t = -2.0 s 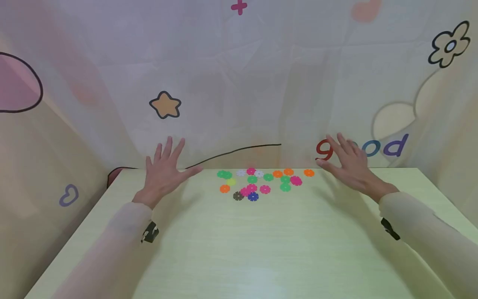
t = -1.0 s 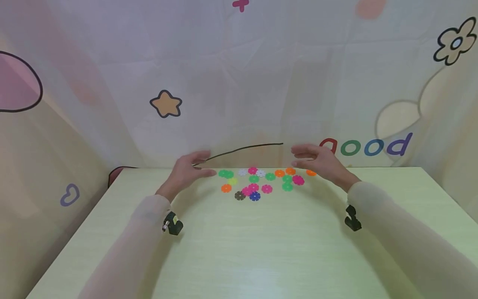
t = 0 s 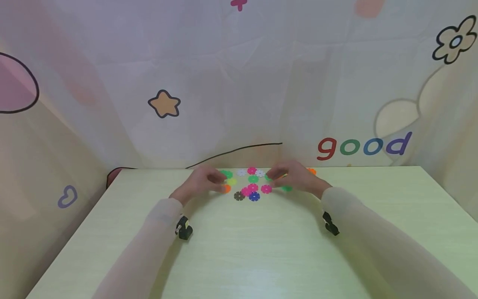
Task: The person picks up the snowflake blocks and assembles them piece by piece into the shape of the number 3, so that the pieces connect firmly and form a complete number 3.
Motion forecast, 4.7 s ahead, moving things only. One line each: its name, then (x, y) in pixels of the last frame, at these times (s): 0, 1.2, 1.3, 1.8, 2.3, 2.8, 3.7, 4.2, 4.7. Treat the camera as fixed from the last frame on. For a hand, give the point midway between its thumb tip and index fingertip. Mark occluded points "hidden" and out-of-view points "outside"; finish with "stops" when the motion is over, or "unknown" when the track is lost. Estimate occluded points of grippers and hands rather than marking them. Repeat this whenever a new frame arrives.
orange snowflake block: (227, 189) (226, 188) (228, 187) (237, 177) (245, 178) (246, 178) (249, 179) (249, 178) (241, 174)
pink snowflake block: (267, 189) (268, 184) (268, 181) (266, 174) (263, 174) (260, 178) (256, 182) (256, 182) (245, 183)
left hand: (229, 182) (230, 185) (231, 184) (239, 174) (246, 174) (247, 173) (248, 175) (249, 173) (242, 173)

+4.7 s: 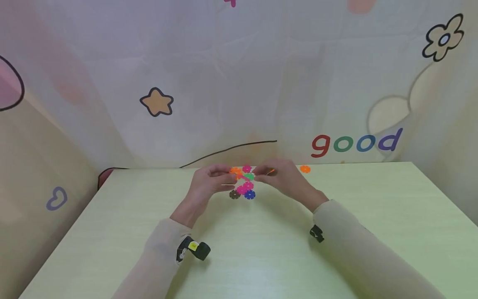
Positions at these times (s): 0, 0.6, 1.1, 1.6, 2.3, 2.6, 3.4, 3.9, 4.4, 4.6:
orange snowflake block: (236, 173) (234, 175) (236, 176) (239, 178) (243, 180) (244, 182) (244, 183) stops
pink snowflake block: (240, 181) (237, 185) (238, 186) (239, 188) (242, 191) (242, 192) (240, 192) (242, 194) (247, 196) (246, 196)
pink snowflake block: (249, 185) (249, 185) (248, 186) (253, 177) (253, 174) (252, 176) (250, 176) (249, 178) (248, 177) (245, 177)
left hand: (237, 171) (235, 173) (236, 173) (238, 174) (242, 176) stops

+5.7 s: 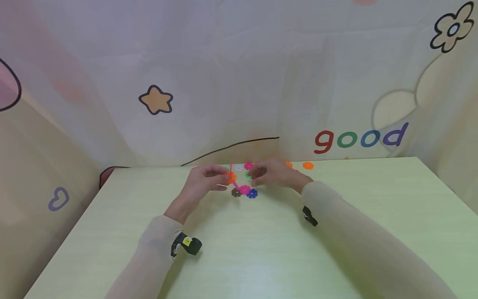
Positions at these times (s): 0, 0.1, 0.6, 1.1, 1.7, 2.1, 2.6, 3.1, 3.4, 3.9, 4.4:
orange snowflake block: (231, 178) (231, 178) (231, 178) (234, 179) (236, 181) (238, 183) (238, 183) (237, 185) (239, 184) (240, 186) (238, 190)
pink snowflake block: (236, 186) (237, 186) (238, 187) (237, 189) (233, 191) (234, 192) (233, 192) (233, 193) (236, 193) (242, 195) (244, 199)
pink snowflake block: (231, 169) (231, 169) (232, 169) (236, 169) (242, 173) (246, 176) (245, 178) (244, 179) (245, 177) (244, 176) (240, 181)
pink snowflake block: (245, 190) (245, 190) (245, 189) (251, 175) (253, 167) (254, 169) (253, 173) (251, 175) (251, 173) (249, 170) (240, 172)
left hand: (232, 173) (232, 173) (232, 174) (235, 173) (238, 175) (242, 177) (242, 177) (242, 177) (242, 176) (244, 175) (242, 170)
right hand: (252, 179) (250, 180) (246, 186) (254, 172) (257, 166) (258, 166) (256, 169) (254, 170) (253, 168) (254, 165) (245, 166)

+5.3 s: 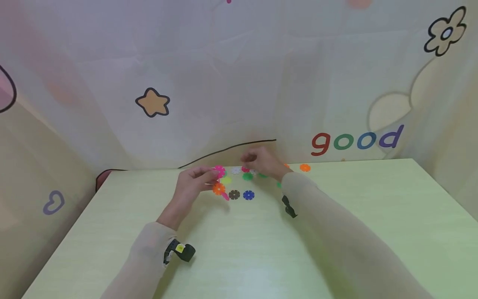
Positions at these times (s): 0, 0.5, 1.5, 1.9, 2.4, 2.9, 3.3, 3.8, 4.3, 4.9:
orange snowflake block: (219, 189) (223, 188) (227, 192) (230, 194) (231, 196) (232, 198) (232, 200) (235, 202) (242, 204) (227, 201)
pink snowflake block: (226, 196) (229, 196) (235, 200) (237, 203) (237, 205) (238, 208) (238, 210) (242, 211) (251, 210) (236, 206)
pink snowflake block: (219, 180) (223, 179) (228, 183) (232, 185) (232, 187) (233, 188) (233, 190) (236, 193) (240, 196) (223, 193)
pink snowflake block: (220, 171) (224, 171) (230, 174) (234, 176) (235, 178) (236, 179) (236, 181) (237, 183) (238, 187) (221, 185)
pink snowflake block: (246, 169) (247, 171) (246, 165) (245, 168) (245, 171) (242, 174) (242, 176) (242, 176) (242, 178) hidden
left hand: (221, 171) (225, 170) (231, 171) (234, 172) (236, 173) (238, 175) (238, 177) (239, 178) (239, 180) (223, 179)
right hand: (245, 163) (247, 171) (250, 164) (250, 167) (251, 170) (249, 172) (247, 173) (247, 174) (245, 176) (240, 163)

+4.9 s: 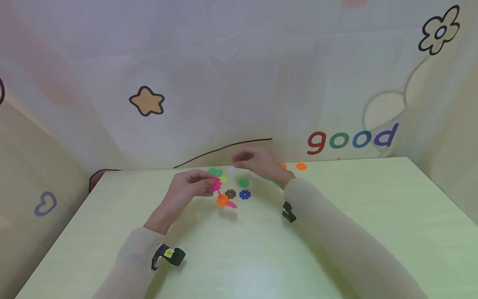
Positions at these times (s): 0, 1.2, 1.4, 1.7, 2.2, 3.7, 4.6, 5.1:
orange snowflake block: (223, 201) (214, 195) (217, 197) (224, 201) (226, 205) (227, 207) (243, 206) (236, 211)
pink snowflake block: (232, 205) (224, 200) (227, 201) (233, 206) (235, 212) (235, 215) (251, 206) (246, 214)
pink snowflake block: (219, 193) (211, 188) (215, 190) (221, 194) (224, 197) (226, 199) (237, 201) (232, 205)
pink snowflake block: (217, 184) (209, 179) (212, 181) (218, 185) (224, 188) (227, 190) (232, 193) (227, 196)
pink snowflake block: hidden (211, 170) (215, 171) (222, 175) hidden (231, 182) (233, 185) (228, 187)
green snowflake block: (219, 173) (223, 175) (234, 178) (239, 178) (243, 166) (237, 175) (233, 177) (230, 178)
green snowflake block: (212, 171) (217, 173) (227, 176) stops
yellow snowflake block: (223, 179) (227, 183) (232, 186) stops
left hand: (219, 178) (212, 174) (215, 174) (221, 178) (227, 181) (231, 182) (233, 178) (230, 177)
right hand: (236, 162) (226, 175) (233, 176) (238, 175) (246, 164) (242, 172) (239, 172) (242, 168)

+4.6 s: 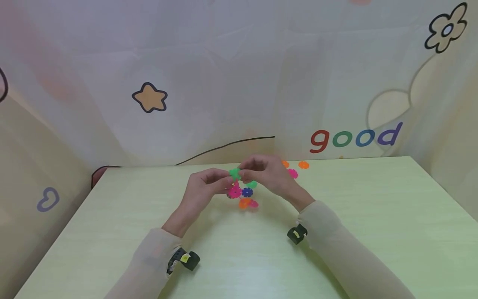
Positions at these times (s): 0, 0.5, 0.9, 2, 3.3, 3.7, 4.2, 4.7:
orange snowflake block: (245, 203) (238, 209) (237, 210) (237, 211) (239, 220) (239, 221) (240, 224) (250, 219)
pink snowflake block: (253, 204) (248, 211) (246, 213) (247, 213) (250, 225) (251, 224) (251, 228) (261, 219)
pink snowflake block: (240, 199) (234, 202) (233, 204) (233, 203) (235, 211) (235, 212) (236, 215) (243, 212)
pink snowflake block: (235, 191) (229, 194) (228, 195) (229, 195) (230, 201) (230, 202) (231, 204) (235, 205)
pink snowflake block: (235, 183) (231, 185) (230, 186) (230, 186) (233, 191) (232, 191) (233, 193) (235, 195)
green snowflake block: (235, 174) (232, 176) (231, 177) (231, 177) (235, 181) (235, 180) (236, 183) (234, 185)
green snowflake block: (252, 184) (252, 184) (252, 184) (250, 188) (242, 175) (240, 175) (241, 177) (235, 176)
right hand: (242, 170) (245, 165) (249, 172) (251, 186) (248, 173) (246, 174) (246, 176) (240, 175)

